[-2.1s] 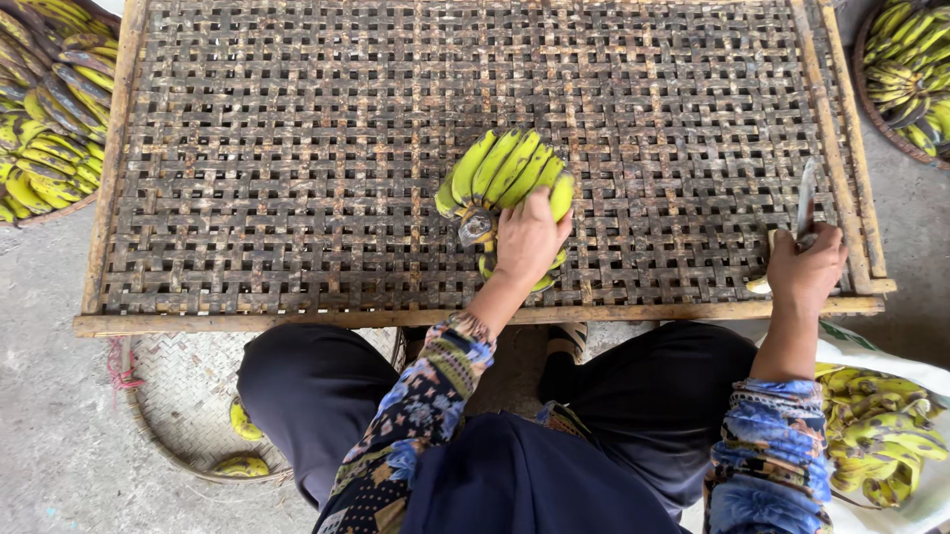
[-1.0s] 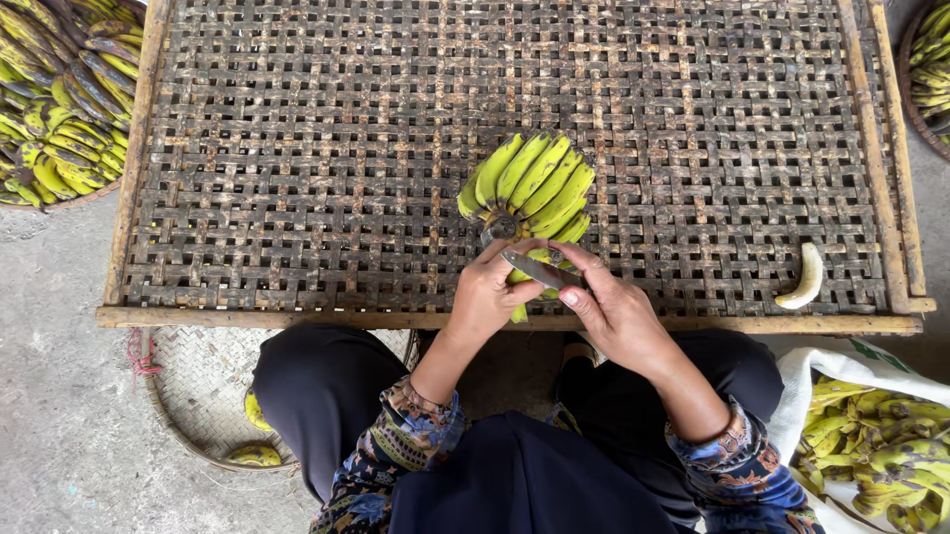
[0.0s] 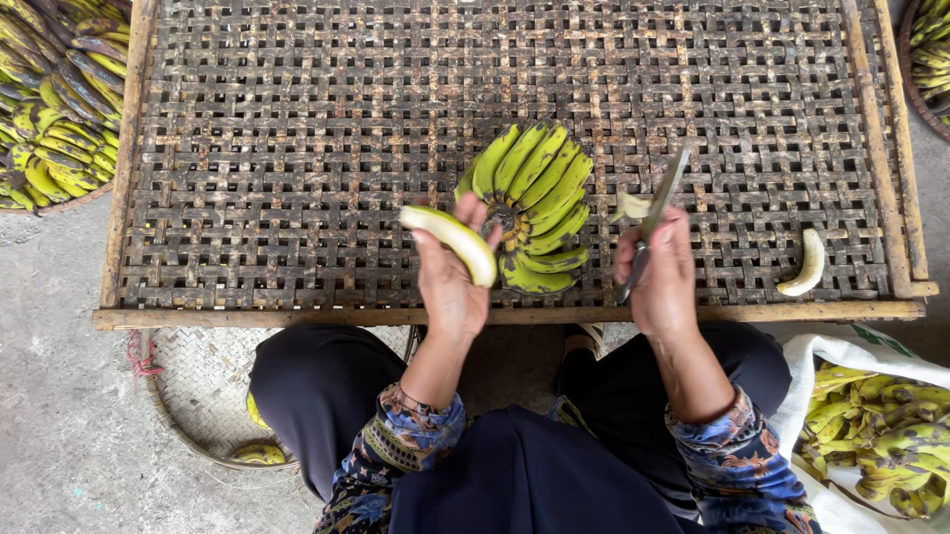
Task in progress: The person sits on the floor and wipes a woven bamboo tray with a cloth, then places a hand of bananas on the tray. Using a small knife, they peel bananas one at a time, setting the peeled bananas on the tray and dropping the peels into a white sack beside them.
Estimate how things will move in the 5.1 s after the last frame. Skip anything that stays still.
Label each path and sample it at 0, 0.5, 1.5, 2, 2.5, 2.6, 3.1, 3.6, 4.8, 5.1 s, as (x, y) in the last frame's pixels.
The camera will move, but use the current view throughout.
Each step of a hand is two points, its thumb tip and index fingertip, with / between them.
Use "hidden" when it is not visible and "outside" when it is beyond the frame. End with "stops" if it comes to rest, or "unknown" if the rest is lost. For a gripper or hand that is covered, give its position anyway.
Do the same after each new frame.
small knife: (653, 220) (567, 265) (896, 275) (711, 307) (563, 332) (538, 337) (512, 318) (513, 295) (749, 243) (766, 233)
small banana: (454, 240) (531, 285) (541, 279) (508, 270) (508, 279) (502, 278) (496, 285) (523, 296) (720, 286) (775, 252)
banana peel: (632, 206) (678, 229) (768, 275) (920, 450) hidden hidden hidden hidden hidden hidden
left hand: (421, 235)/(434, 200) (503, 266)/(540, 248) (518, 256)/(536, 236) (484, 237)/(496, 216) (472, 243)/(486, 227) (464, 247)/(477, 228) (462, 250)/(478, 234) (495, 252)/(514, 245) (640, 227)/(623, 198) (588, 197)/(561, 152)
right hand: (658, 226)/(640, 217) (550, 279)/(559, 268) (823, 286)/(827, 281) outside (663, 354)/(663, 326) (571, 358)/(568, 318) (534, 340)/(536, 297) (546, 317)/(543, 278) (708, 265)/(722, 261) (753, 249)/(807, 224)

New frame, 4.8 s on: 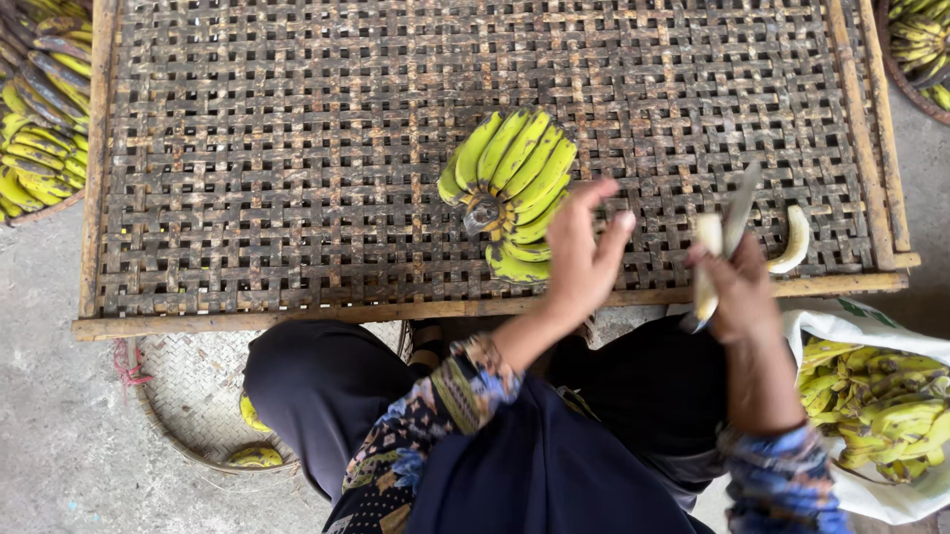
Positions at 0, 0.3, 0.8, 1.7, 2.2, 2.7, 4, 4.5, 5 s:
small knife: (735, 223) (751, 211) (777, 194) (525, 248) (500, 249) (629, 212) (583, 244) (918, 298) (939, 371)
small banana: (707, 267) (759, 231) (757, 241) (763, 248) stops
small banana: hidden (560, 155) (490, 168) (506, 259) (524, 280) (468, 235) (534, 277) (496, 272) (478, 270)
banana peel: hidden hidden hidden hidden hidden (568, 206) (551, 248) (875, 290) (933, 396)
left hand: (625, 210)/(608, 182) (574, 183)/(544, 138) (496, 163)/(481, 154) (524, 258)/(511, 230) (530, 276)/(512, 238) (458, 252)/(434, 219) (537, 267)/(533, 233) (471, 236)/(496, 216) (451, 235)/(469, 217)
right hand: (695, 247)/(708, 242) (739, 228)/(791, 201) (746, 214)/(792, 193) (547, 269)/(539, 219) (530, 275)/(545, 235) (643, 202)/(618, 217) (556, 268)/(564, 242) (892, 314)/(894, 309) (912, 386)/(939, 407)

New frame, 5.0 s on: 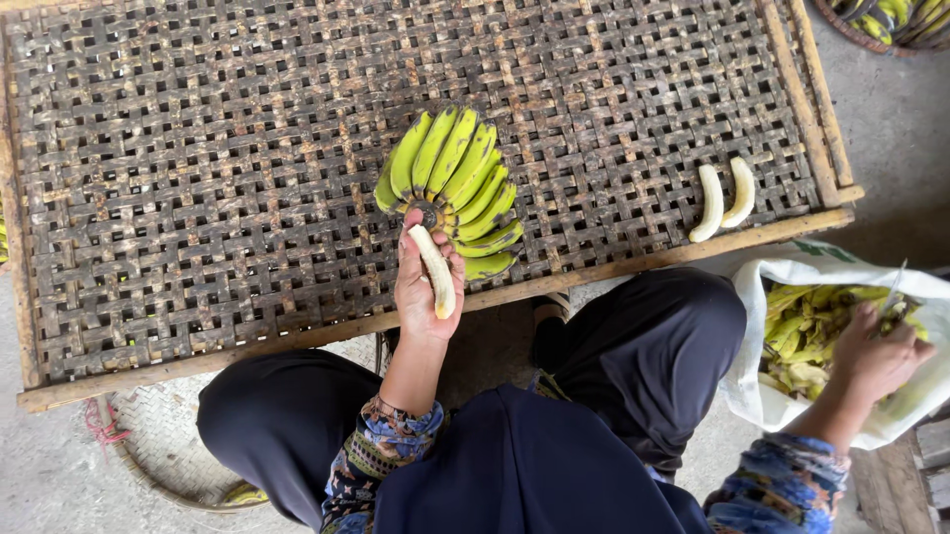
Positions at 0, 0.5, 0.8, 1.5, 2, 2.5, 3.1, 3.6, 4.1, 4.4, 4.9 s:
small knife: (894, 294) (655, 312) (455, 327) (448, 301) (458, 282) (481, 227) (645, 198) (698, 158) (699, 161) (547, 180) (468, 236)
small banana: (433, 270) (444, 275) (421, 281) (458, 288) (484, 299) (492, 293) (619, 229) (694, 195) (683, 212) (694, 200) (694, 200)
small banana: hidden hidden hidden hidden hidden hidden hidden (470, 137) (402, 161) (412, 194) (471, 243)
banana peel: (891, 319) (865, 352) (865, 352) (865, 352) (865, 352) (865, 352) (865, 352) (865, 352) (865, 352) (865, 352) hidden
left hand: (400, 239)/(416, 218) (398, 246)/(416, 231) (378, 264)/(385, 241) (414, 257)/(432, 244) (450, 258)/(469, 254) (458, 256)/(488, 238) (546, 209)/(541, 176) (500, 170)/(475, 136) (385, 155)/(383, 148) (402, 193)/(389, 184) (477, 240)/(459, 203)
right hand: (871, 313)/(898, 328) (746, 289)/(747, 253) (479, 346)/(469, 300) (483, 320)/(473, 278) (497, 300)/(485, 265) (517, 282)/(498, 240) (619, 225)/(620, 214) (678, 194)/(718, 173) (673, 164)/(696, 147) (554, 205)/(553, 171) (495, 252)/(490, 194)

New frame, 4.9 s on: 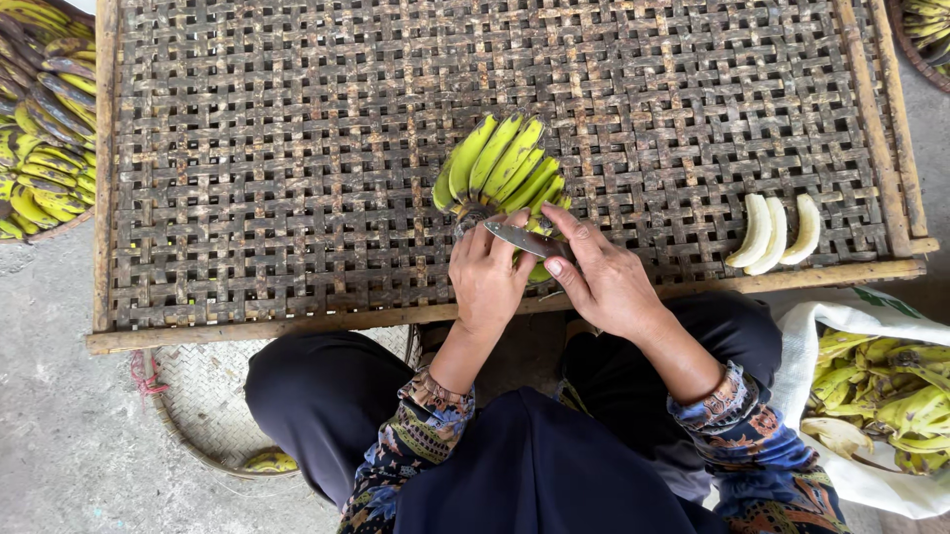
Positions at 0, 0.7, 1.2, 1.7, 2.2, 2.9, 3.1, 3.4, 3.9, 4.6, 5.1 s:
small knife: (525, 242) (551, 206) (672, 190) (543, 284) (596, 189) (757, 198) outside outside outside (530, 303) (512, 272)
small banana: (525, 249) (541, 239) (458, 222) (516, 242) (542, 225) (572, 217) (564, 234) (546, 240) (545, 242) (508, 242) (517, 247)
banana peel: hidden hidden (681, 175) (553, 250) (563, 224) (678, 225) (855, 275) outside hidden hidden hidden
left hand: (530, 247)/(520, 209) (539, 248)/(523, 222) (418, 222)/(434, 191) (493, 239)/(521, 219) (507, 214)/(523, 195) (536, 208)/(568, 199) (538, 215)/(556, 200) (506, 216)/(520, 205) (496, 212)/(508, 200) (465, 224)/(479, 206) (477, 222)/(496, 210)
right hand: (551, 261)/(553, 203) (570, 234)/(557, 228) (668, 195)/(651, 199) (546, 276)/(561, 244) (567, 220)/(569, 218) (720, 213)/(714, 217) (911, 299)/(903, 306) outside (921, 322)/outside (548, 323)/(547, 275) (543, 293)/(542, 250)

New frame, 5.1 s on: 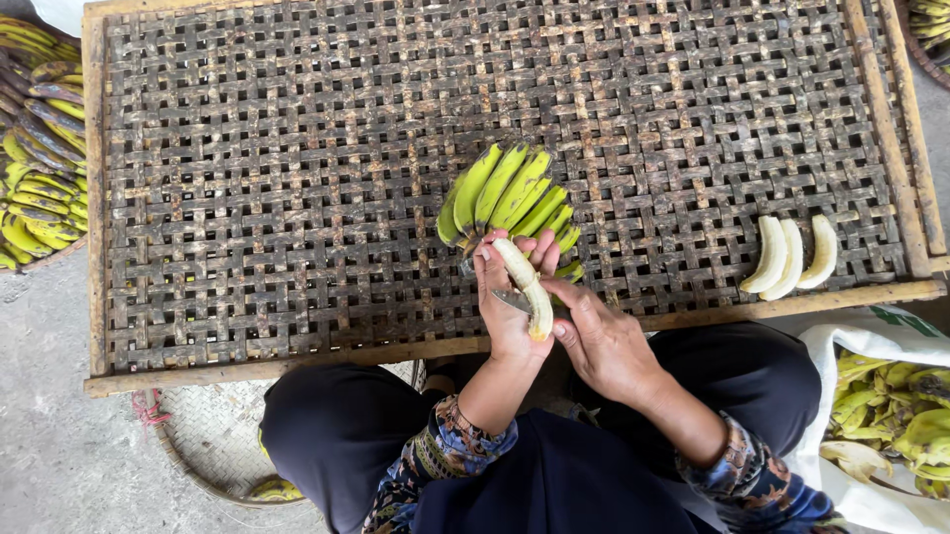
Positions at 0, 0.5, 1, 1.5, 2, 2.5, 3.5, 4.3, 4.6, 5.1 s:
small knife: (520, 303) (514, 268) (590, 156) (752, 94) (689, 106) (670, 116) (509, 260) (570, 221) (719, 130) (585, 201)
small banana: (527, 286) (531, 289) (575, 246) (708, 239) hidden hidden (702, 236) stops
small banana: hidden hidden hidden hidden (461, 189) (449, 221) (496, 210) (531, 256) (529, 249) (558, 270)
banana peel: hidden hidden hidden hidden hidden hidden hidden (558, 226) (705, 113) (531, 228)
left hand: (483, 251)/(501, 237) (500, 245)/(518, 241) (548, 208)/(570, 201) (701, 202)/(689, 180) (528, 172)/(511, 131) (442, 235)/(422, 216) (464, 185)/(490, 191) (509, 209)/(540, 212) (525, 221)/(538, 200) (537, 243)/(554, 228)
right hand: (552, 324)/(550, 280) (547, 286)/(538, 250) (633, 204)/(602, 155) (749, 143)/(766, 90) (695, 149)/(713, 96) (677, 159)/(692, 107) (537, 274)/(528, 216) (586, 226)/(581, 202) (691, 154)/(694, 135) (569, 223)/(570, 215)

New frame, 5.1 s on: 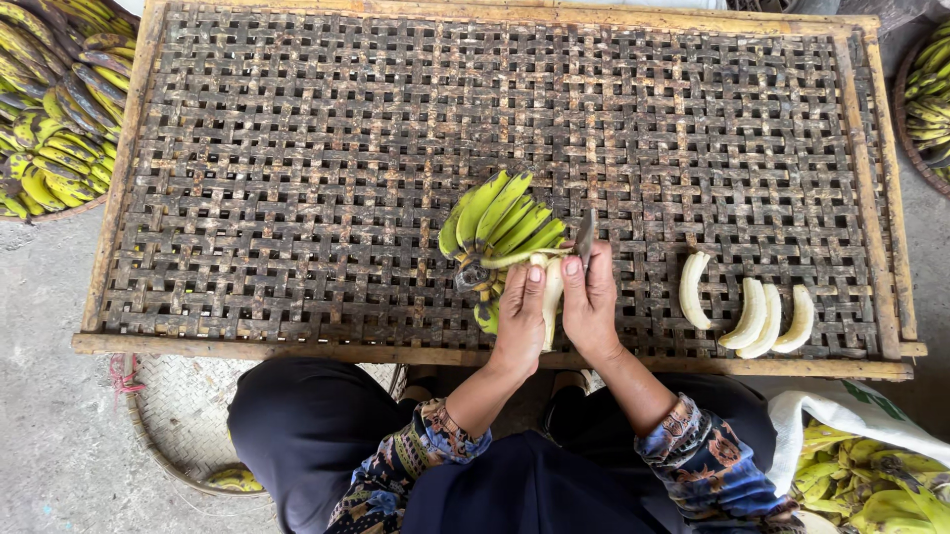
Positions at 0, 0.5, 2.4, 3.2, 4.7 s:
small knife: (585, 240) (630, 233) hidden (513, 360) (744, 204)
small banana: (551, 301) (517, 295) (509, 298) (502, 312) (669, 282)
banana peel: (531, 258) (561, 270) hidden hidden hidden
left hand: (535, 272)/(552, 262) (508, 257)/(518, 248) (479, 255)/(491, 245) (456, 275)/(475, 259) (690, 249)/(666, 213)
right hand: (567, 259)/(569, 251) (588, 242)/(589, 238) (919, 433)/outside (536, 378)/(536, 331) (748, 231)/(774, 192)

